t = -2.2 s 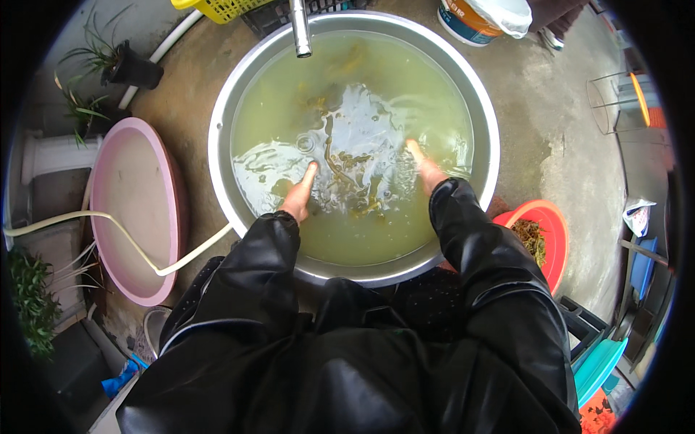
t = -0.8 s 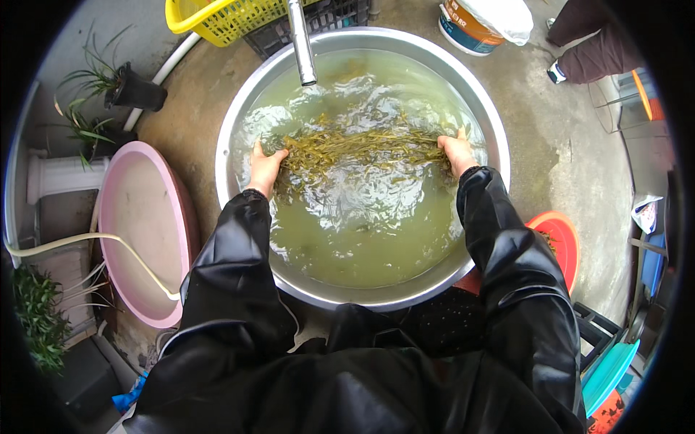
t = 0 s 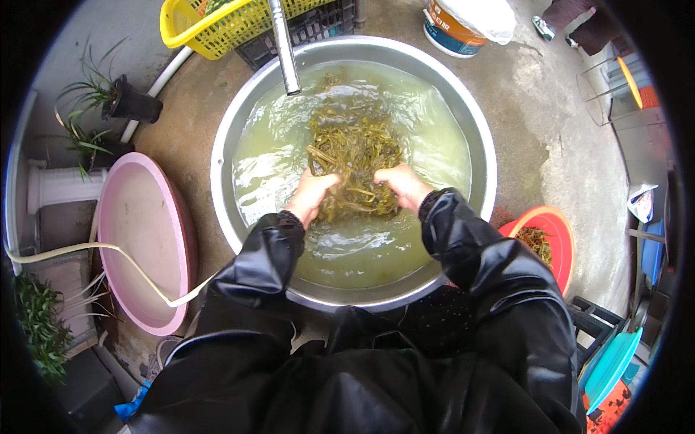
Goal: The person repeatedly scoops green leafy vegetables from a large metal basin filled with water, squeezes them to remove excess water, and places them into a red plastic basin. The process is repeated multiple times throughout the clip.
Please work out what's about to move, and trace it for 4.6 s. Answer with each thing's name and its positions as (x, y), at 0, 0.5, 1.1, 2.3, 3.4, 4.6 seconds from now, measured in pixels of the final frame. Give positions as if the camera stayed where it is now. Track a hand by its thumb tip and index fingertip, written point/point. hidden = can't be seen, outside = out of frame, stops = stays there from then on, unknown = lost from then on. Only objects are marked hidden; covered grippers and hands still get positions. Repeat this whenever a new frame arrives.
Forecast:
bunch of olive-green leafy vegetables: (354, 157) (357, 175) (351, 161) (358, 190) (430, 184) (471, 131)
left hand: (336, 178)/(335, 165) (273, 186)/(264, 163) (357, 169)/(334, 160) (317, 203)/(305, 189) (451, 227)/(446, 116) (352, 184)/(343, 177)
right hand: (375, 176)/(376, 174) (436, 169)/(442, 151) (352, 188)/(361, 168) (398, 198)/(401, 188) (434, 179)/(413, 123) (525, 106)/(510, 91)

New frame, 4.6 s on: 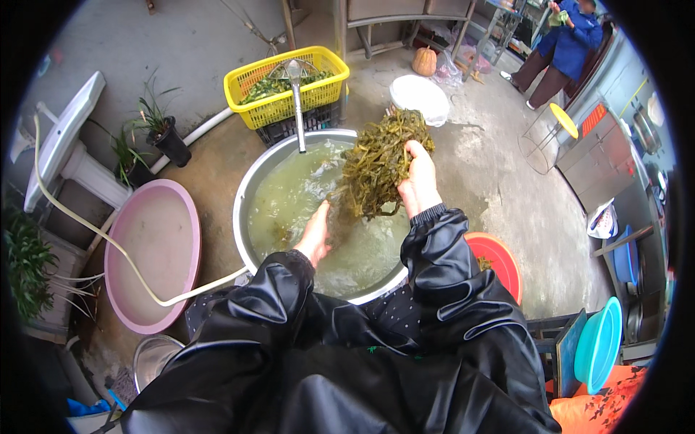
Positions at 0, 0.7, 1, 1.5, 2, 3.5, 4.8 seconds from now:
bunch of olive-green leafy vegetables: (382, 161) (348, 204) (344, 230) (342, 236) (335, 218) (340, 215) (375, 194)
left hand: (328, 201)/(323, 209) (298, 188)/(335, 184) (315, 193)/(332, 198) (320, 204)/(325, 202) (298, 193)/(316, 187) (329, 189)/(328, 186) (333, 193)/(329, 199)
right hand: (405, 143)/(399, 139) (368, 192)/(357, 191) (353, 219)/(352, 222) (339, 225)/(344, 222) (347, 191)/(370, 152) (329, 217)/(344, 179) (410, 164)/(391, 160)

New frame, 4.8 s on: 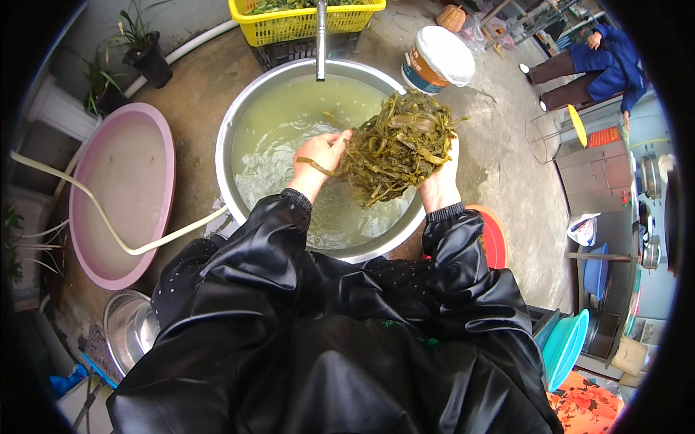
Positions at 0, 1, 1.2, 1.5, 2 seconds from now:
bunch of olive-green leafy vegetables: (397, 148) (401, 140) (403, 134) (410, 131) (404, 119)
left hand: (348, 135)/(337, 140) (346, 126)/(346, 128) (338, 139)/(344, 146) (331, 148)/(352, 161) (387, 205)/(388, 187)
right hand: (449, 127)/(426, 115) (463, 112)/(441, 98) (469, 109)/(445, 93) (476, 104)/(456, 87) (464, 95)/(445, 77)

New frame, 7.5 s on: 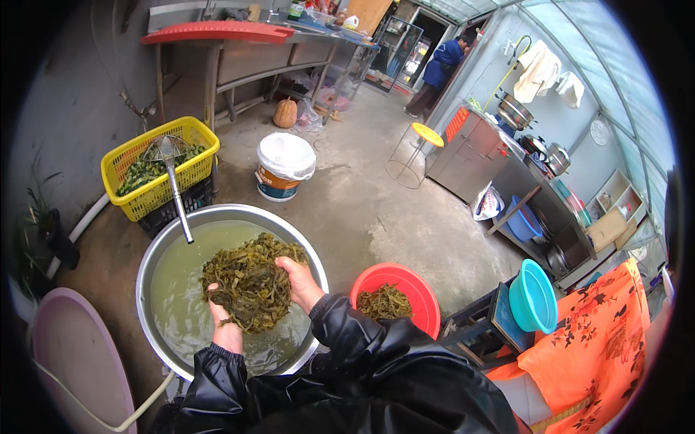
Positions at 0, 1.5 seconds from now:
bunch of olive-green leafy vegetables: (252, 282) (224, 294)
left hand: (212, 278)/(227, 270) (203, 289)/(220, 280)
right hand: (279, 258)/(273, 257) (243, 277)/(256, 246)

